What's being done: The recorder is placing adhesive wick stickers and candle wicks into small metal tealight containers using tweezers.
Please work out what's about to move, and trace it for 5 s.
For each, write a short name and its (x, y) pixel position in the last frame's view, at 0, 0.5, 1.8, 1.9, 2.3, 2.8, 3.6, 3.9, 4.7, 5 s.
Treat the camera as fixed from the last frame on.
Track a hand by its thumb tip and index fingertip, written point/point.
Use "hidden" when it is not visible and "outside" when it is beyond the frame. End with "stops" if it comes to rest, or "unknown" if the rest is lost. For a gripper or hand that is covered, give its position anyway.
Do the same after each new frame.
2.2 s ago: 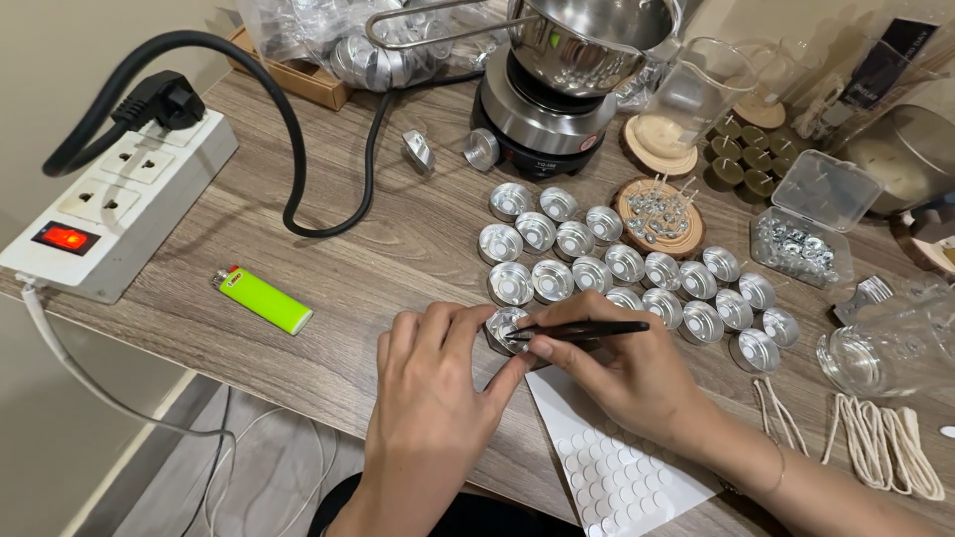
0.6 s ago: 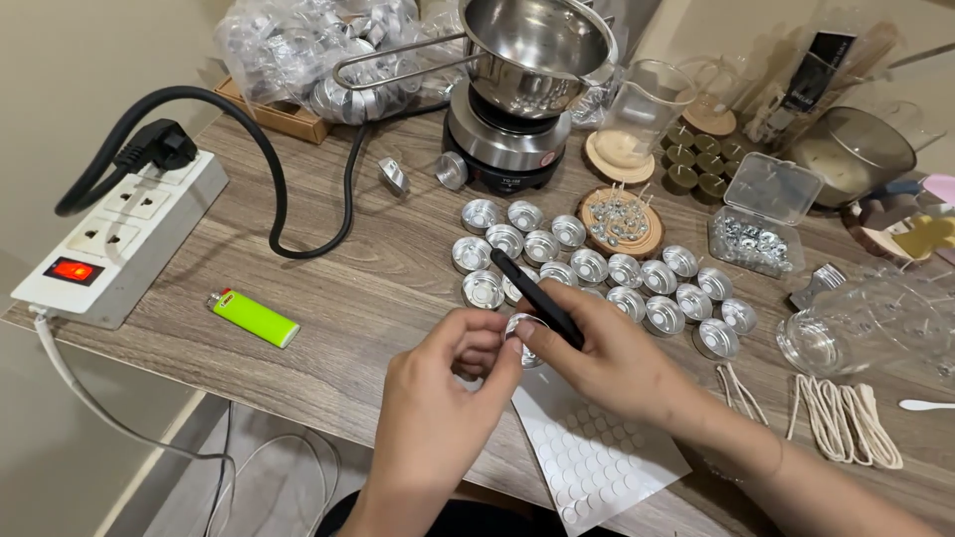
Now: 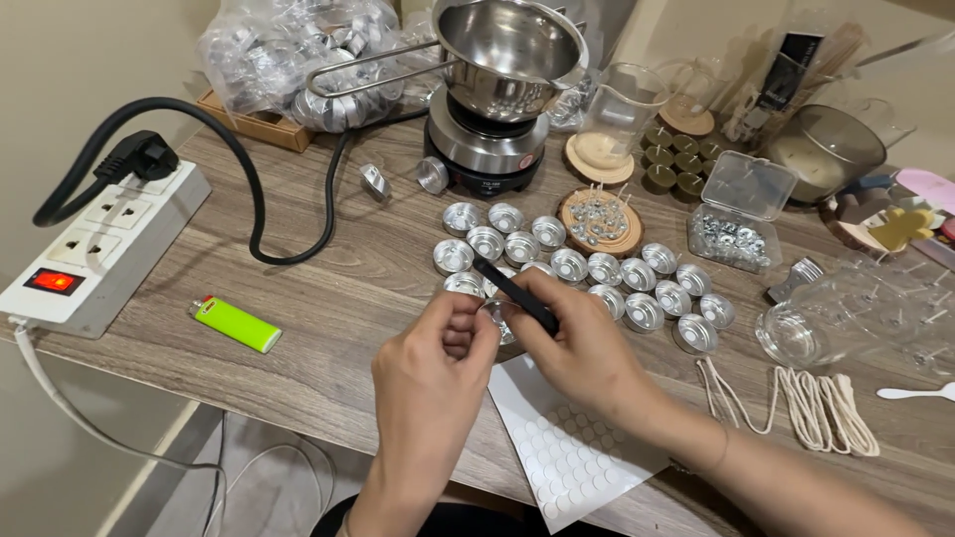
black tweezers: (516, 295) (502, 321) (649, 268) (618, 288) (562, 318) (556, 326) (537, 339) (543, 339) (581, 306) (561, 327)
metal tealight cup: (500, 319) (487, 340) (412, 247) stops
metal tealight cup: (375, 182) (375, 182) (428, 205) (475, 274) (529, 338) (534, 338) (529, 354) (537, 357) (559, 358) (550, 360)
left hand: (485, 315)/(480, 314) (483, 336)/(468, 336) (435, 206)/(430, 187) (490, 275)/(483, 258) (523, 338)/(524, 310) (542, 348)/(525, 328) (530, 341)/(515, 348) (532, 348)/(520, 343) (566, 395)/(551, 333) (562, 395)/(546, 334)
right hand: (510, 313)/(507, 304) (503, 340)/(491, 316) (633, 302)/(605, 289) (589, 317)/(567, 286) (557, 338)/(555, 331) (559, 349)/(557, 303) (544, 358)/(553, 307) (549, 363)/(553, 313) (565, 353)/(557, 303) (565, 354)/(558, 293)

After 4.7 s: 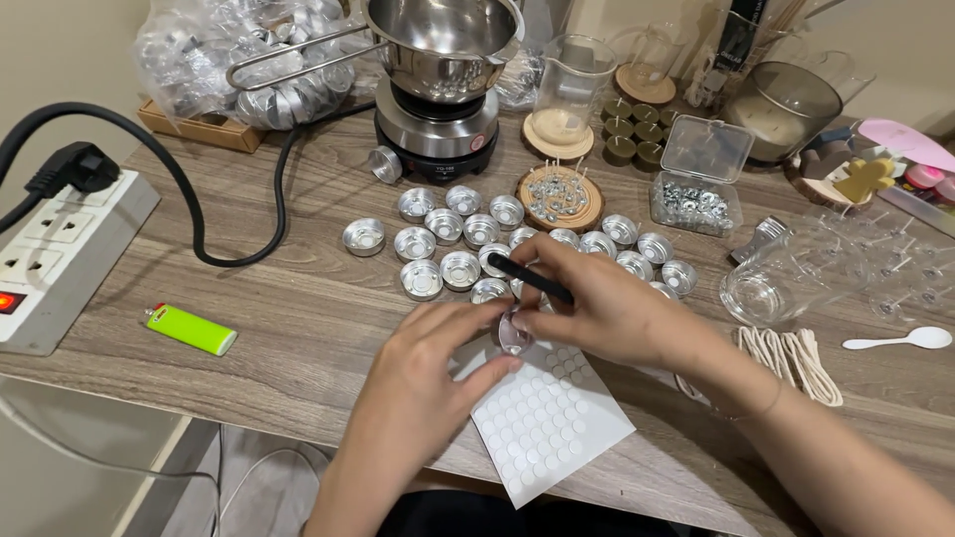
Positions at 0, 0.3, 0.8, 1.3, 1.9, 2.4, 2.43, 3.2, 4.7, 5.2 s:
black tweezers: (531, 279) (516, 302) (526, 274) (524, 270) (539, 256) (594, 280) (592, 272) (603, 353) (545, 367) (544, 351)
metal tealight cup: (513, 333) (507, 336) (508, 311) (508, 309) (509, 300) (476, 339) stops
left hand: (518, 368)/(501, 308) (515, 368)/(497, 309) (515, 324)/(487, 302) (499, 294)/(490, 288) (502, 281)/(494, 278) (483, 367)/(461, 313) (483, 371)/(464, 316) (502, 371)/(467, 317) (484, 363)/(461, 311) (486, 365)/(461, 309)
right hand: (517, 327)/(509, 278) (521, 328)/(511, 268) (517, 304)/(513, 297) (515, 297)/(523, 286) (523, 288)/(521, 278) (580, 278)/(558, 293) (582, 281)/(558, 297) (568, 377)/(567, 350) (496, 374)/(504, 344) (501, 366)/(508, 344)

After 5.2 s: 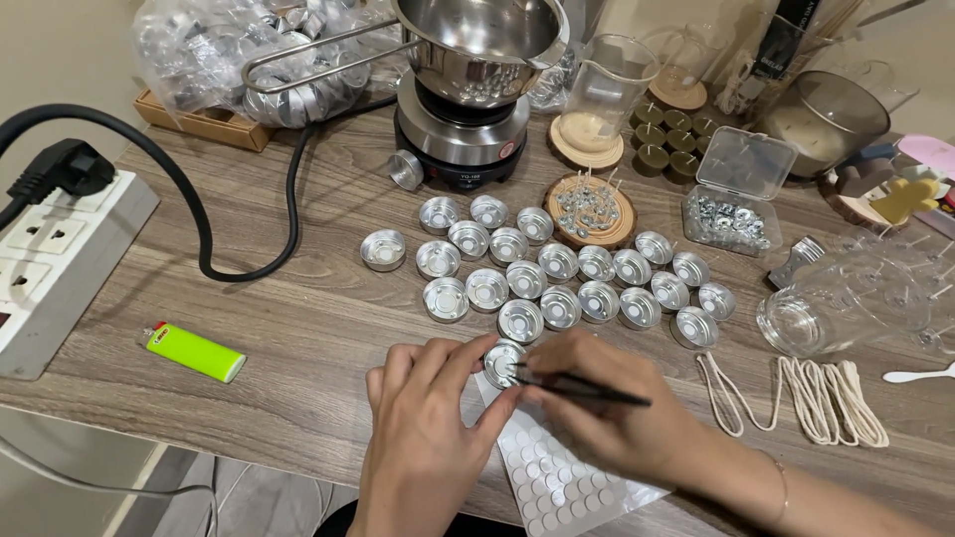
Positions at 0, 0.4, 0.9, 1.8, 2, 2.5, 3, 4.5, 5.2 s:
black tweezers: (582, 388) (674, 347) (735, 333) (687, 338) (636, 371) (710, 349) (663, 426) (518, 384) (617, 340)
metal tealight cup: (503, 362) (487, 346) (457, 316) (463, 310) stops
metal tealight cup: (404, 170) (404, 170) (404, 170) (449, 345) (453, 356) (454, 356) (454, 356) (449, 354) (398, 304)
left hand: (514, 397)/(488, 334) (502, 381)/(470, 313) (462, 330)/(435, 266) (461, 373)/(442, 308) (457, 388)/(437, 329) (613, 463)/(577, 382) (611, 454)/(568, 373) (465, 383)/(425, 321) (413, 329)/(365, 266)
right hand: (534, 402)/(541, 377) (602, 355)/(616, 323) (657, 336)/(676, 300) (629, 359)/(627, 325) (591, 400)/(589, 369) (651, 363)/(654, 343) (610, 427)/(624, 400) (471, 398)/(469, 372) (555, 353)/(563, 322)

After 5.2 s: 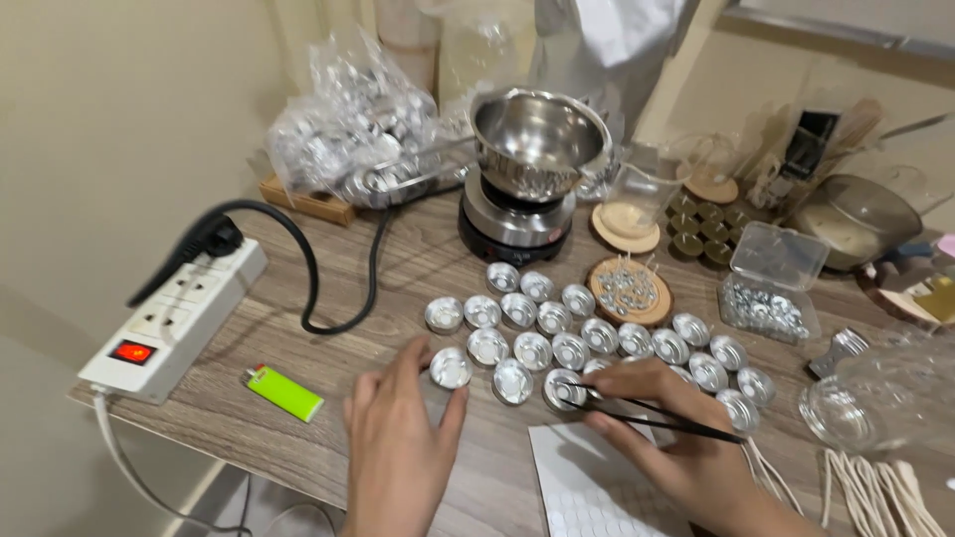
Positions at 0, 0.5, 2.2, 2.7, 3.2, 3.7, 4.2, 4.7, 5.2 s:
black tweezers: (654, 415) (673, 392) hidden hidden hidden (604, 363) (608, 375) (633, 392) (593, 412)
metal tealight cup: (449, 367) (446, 335) stops
metal tealight cup: hidden hidden hidden hidden hidden (545, 390) (546, 412) (549, 404) (557, 410)
metal tealight cup: hidden hidden hidden hidden hidden (542, 399) (504, 403) (467, 406) (467, 406)
steel melting pot with long handle: (539, 143) (531, 139) (517, 147) stops
left hand: (465, 392)/(426, 332) (386, 164)/(379, 174) (382, 113)/(374, 120) (381, 129)/(373, 110) (420, 109)/(421, 99) (552, 431)/(550, 377) (507, 446)/(503, 426) (549, 413)/(529, 381) (546, 412)/(535, 387)
right hand: (595, 424)/(602, 394) (618, 384)/(630, 365) unknown

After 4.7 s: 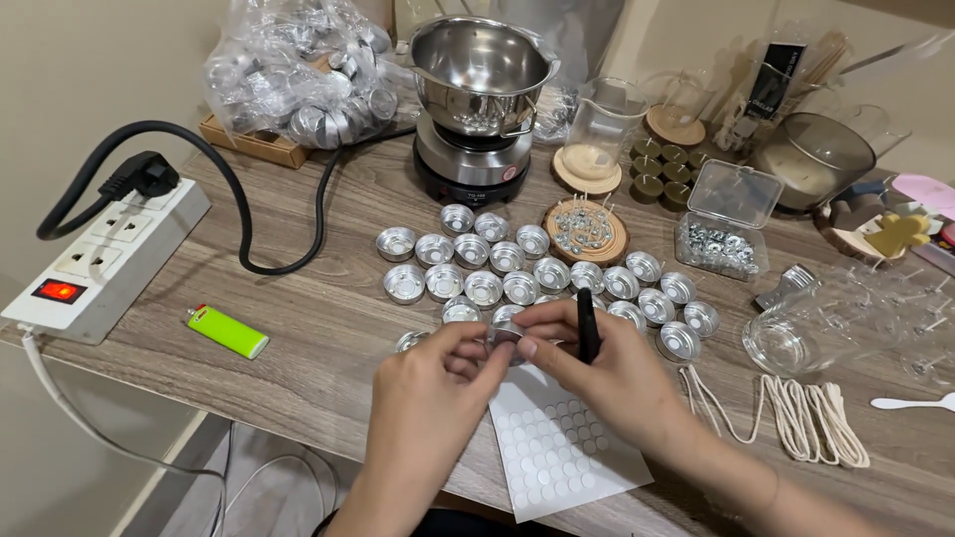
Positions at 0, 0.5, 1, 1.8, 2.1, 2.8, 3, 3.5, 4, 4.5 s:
black tweezers: (586, 328) (548, 349) (554, 332) (675, 368) (663, 416) (676, 405) (617, 405) (543, 391) (545, 372) (588, 345)
metal tealight cup: (504, 343) (513, 350) (518, 349) (492, 356) (492, 356) (492, 356) (492, 356) (482, 354) stops
left hand: (502, 351)/(485, 321) (499, 350)/(491, 326) (506, 350)/(506, 318) (597, 453)/(575, 388) (596, 453)/(573, 386) (597, 458)/(564, 389) (513, 398)/(506, 369) (480, 381)/(457, 335) (480, 378)/(459, 334) (476, 371)/(455, 331)
right hand: (525, 351)/(515, 325) (529, 357)/(527, 330) (528, 346)/(528, 329) (629, 388)/(625, 365) (627, 421)/(622, 399) (626, 399)/(628, 382) (581, 391)/(577, 372) (508, 402)/(500, 378) (508, 389)/(504, 365) (541, 371)/(536, 341)

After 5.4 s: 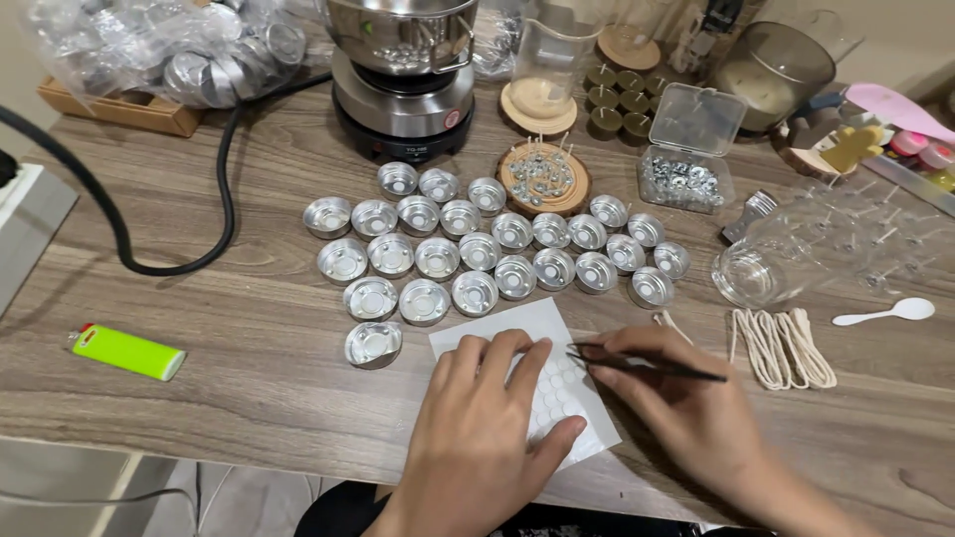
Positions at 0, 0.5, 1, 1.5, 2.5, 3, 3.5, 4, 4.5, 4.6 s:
black tweezers: (648, 364) (629, 385) (634, 384) (605, 397) (461, 392) (464, 358) (497, 280) (470, 350) stops
metal tealight cup: (373, 345) (373, 345) (373, 345) (373, 345) (384, 353) (387, 356) (399, 362) (444, 374) stops
left hand: (578, 424)/(539, 341) (576, 426)/(538, 344) (575, 426)/(536, 343) (418, 362)/(328, 335) (399, 384)/(363, 329) (403, 383)/(365, 331) (408, 396)/(381, 369) (447, 413)/(426, 390) (454, 410)/(439, 380) (448, 404)/(424, 369)
right hand: (609, 376)/(611, 343) (584, 387)/(598, 356) (587, 386)/(598, 355) (546, 369)/(569, 341) (435, 405)/(412, 378) (425, 385)/(419, 359) (489, 315)/(484, 309) (474, 378)/(475, 347) (476, 379)/(487, 348) (471, 374)/(484, 349)

